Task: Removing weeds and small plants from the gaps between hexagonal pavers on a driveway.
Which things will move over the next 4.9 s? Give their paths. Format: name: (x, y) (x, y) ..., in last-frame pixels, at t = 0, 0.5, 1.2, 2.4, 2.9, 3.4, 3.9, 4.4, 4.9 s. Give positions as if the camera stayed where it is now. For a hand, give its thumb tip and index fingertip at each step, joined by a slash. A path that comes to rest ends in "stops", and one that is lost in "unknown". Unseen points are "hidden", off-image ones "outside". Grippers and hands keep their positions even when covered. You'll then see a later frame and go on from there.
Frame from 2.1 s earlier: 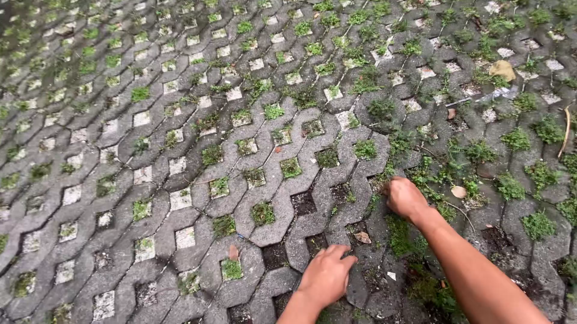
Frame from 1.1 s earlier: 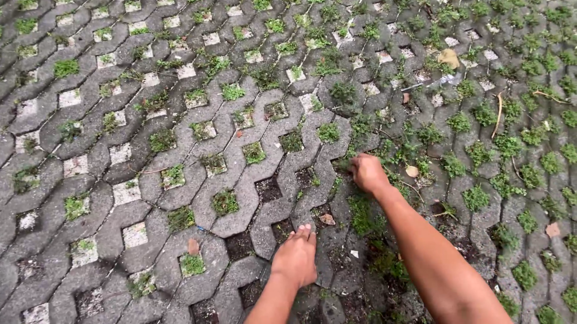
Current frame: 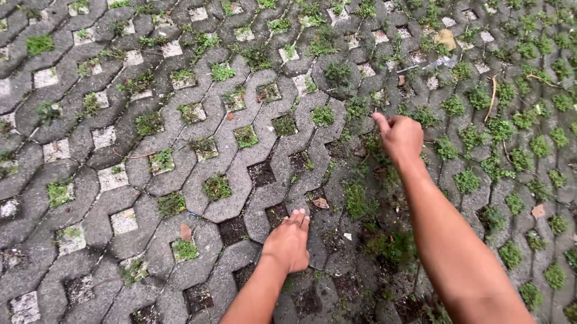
left hand: (302, 250)/(303, 214) (302, 248)/(303, 214) (293, 246)/(302, 215) (295, 242)/(302, 214) (299, 245)/(304, 216) (303, 230)/(304, 213) (301, 232)/(306, 211) (298, 234)/(296, 206) (303, 236)/(299, 206)
right hand: (378, 116)/(382, 121) (311, 171)/(307, 165) (359, 179)/(362, 179) (375, 184)/(379, 176) (349, 192)/(347, 189) (350, 195)/(362, 161) (390, 159)/(385, 158) (344, 173)/(351, 159) (393, 150)/(406, 152)

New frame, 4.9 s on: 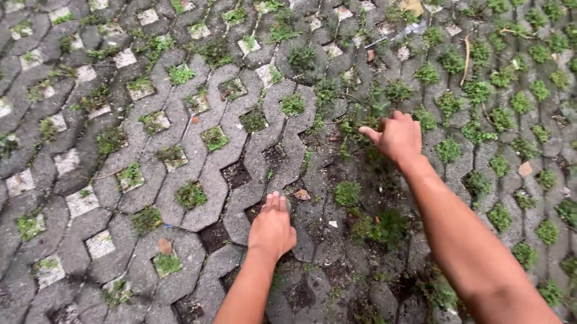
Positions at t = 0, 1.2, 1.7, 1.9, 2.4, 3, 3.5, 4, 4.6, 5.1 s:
left hand: (287, 226)/(278, 197) (287, 226)/(276, 196) (286, 226)/(277, 195) (284, 228)/(276, 197) (290, 230)/(277, 200) (285, 204)/(288, 204) (343, 157)/(345, 132) (332, 126)/(332, 128) (319, 160)/(325, 155) (324, 163)/(331, 155)
right hand: (365, 126)/(378, 126) (303, 166)/(304, 155) (373, 133)/(373, 130) (360, 132)/(362, 120) (349, 134)/(353, 124) (400, 144)/(401, 139) (412, 197)/(408, 191) (391, 182)/(391, 180) (362, 171)/(360, 162) (482, 147)/(493, 129)

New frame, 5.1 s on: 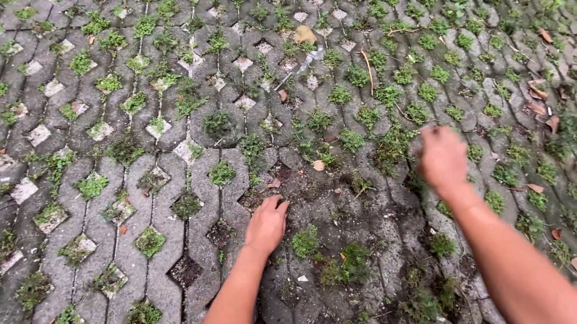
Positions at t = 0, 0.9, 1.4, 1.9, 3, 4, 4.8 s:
left hand: (281, 217)/(286, 205) (258, 195)/(264, 180) (260, 180)/(259, 180) (277, 206)/(287, 188) (275, 228)/(272, 203) stops
right hand: (419, 151)/(423, 131) (398, 189)/(391, 171) (376, 212)/(373, 200) (337, 198)/(331, 191) (344, 115)/(343, 115) (316, 127)/(320, 132) (298, 149)/(295, 138)

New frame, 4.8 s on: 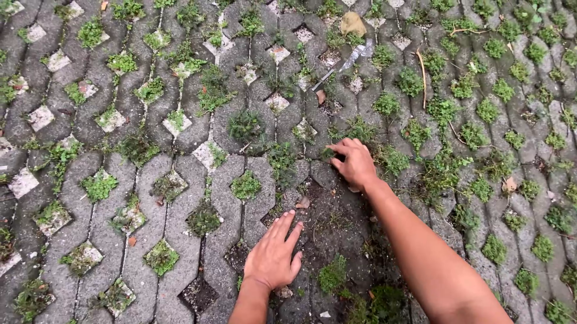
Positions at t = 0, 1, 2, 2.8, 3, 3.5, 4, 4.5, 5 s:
bushy green weed tuft: (361, 130) (361, 130) (431, 116) hidden hidden hidden hidden hidden hidden
right hand: (332, 160)/(330, 147) (471, 134)/(474, 131) (441, 117)/(450, 106) (408, 120)/(413, 109) (335, 137)/(343, 125) (332, 128)/(336, 128) (330, 138)/(335, 128) (342, 121)/(343, 124) (308, 150)/(317, 121)

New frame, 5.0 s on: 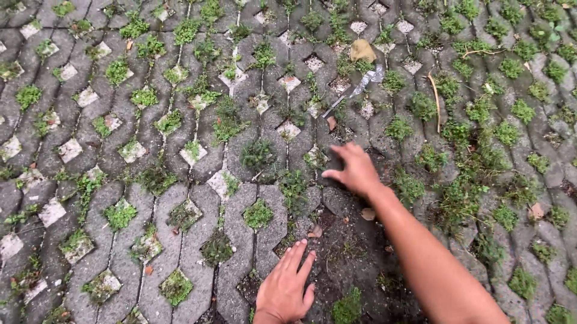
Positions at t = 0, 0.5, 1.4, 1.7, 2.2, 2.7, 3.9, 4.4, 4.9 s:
right hand: (324, 176)/(332, 147) (318, 159)/(319, 157) (310, 160)/(314, 158) (328, 153)/(339, 147) (291, 202)/(296, 180) (294, 187)/(297, 183) (290, 209)/(283, 194) (347, 153)/(338, 149) (276, 185)/(280, 170)

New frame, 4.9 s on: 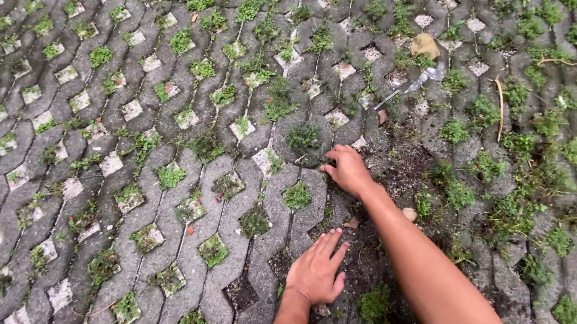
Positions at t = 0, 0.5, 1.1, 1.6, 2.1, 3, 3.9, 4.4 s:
dark mossy weed clump: (254, 222) (254, 222) (254, 222) (254, 222) (254, 222) (254, 222) (262, 222) (266, 222)
left hand: (342, 276)/(345, 243) (340, 277)/(344, 244) (341, 278)/(343, 245) (317, 218)/(318, 197) (300, 191)/(300, 189) (308, 194)/(306, 188) (269, 226)/(267, 205) (253, 221)/(261, 214)
right hand: (322, 170)/(328, 157) (423, 132)/(436, 145) (440, 146)/(435, 147) (466, 267)/(469, 259) (455, 312)/(458, 300) outside/(460, 317) (426, 321)/(431, 305) (433, 319)/(437, 304)

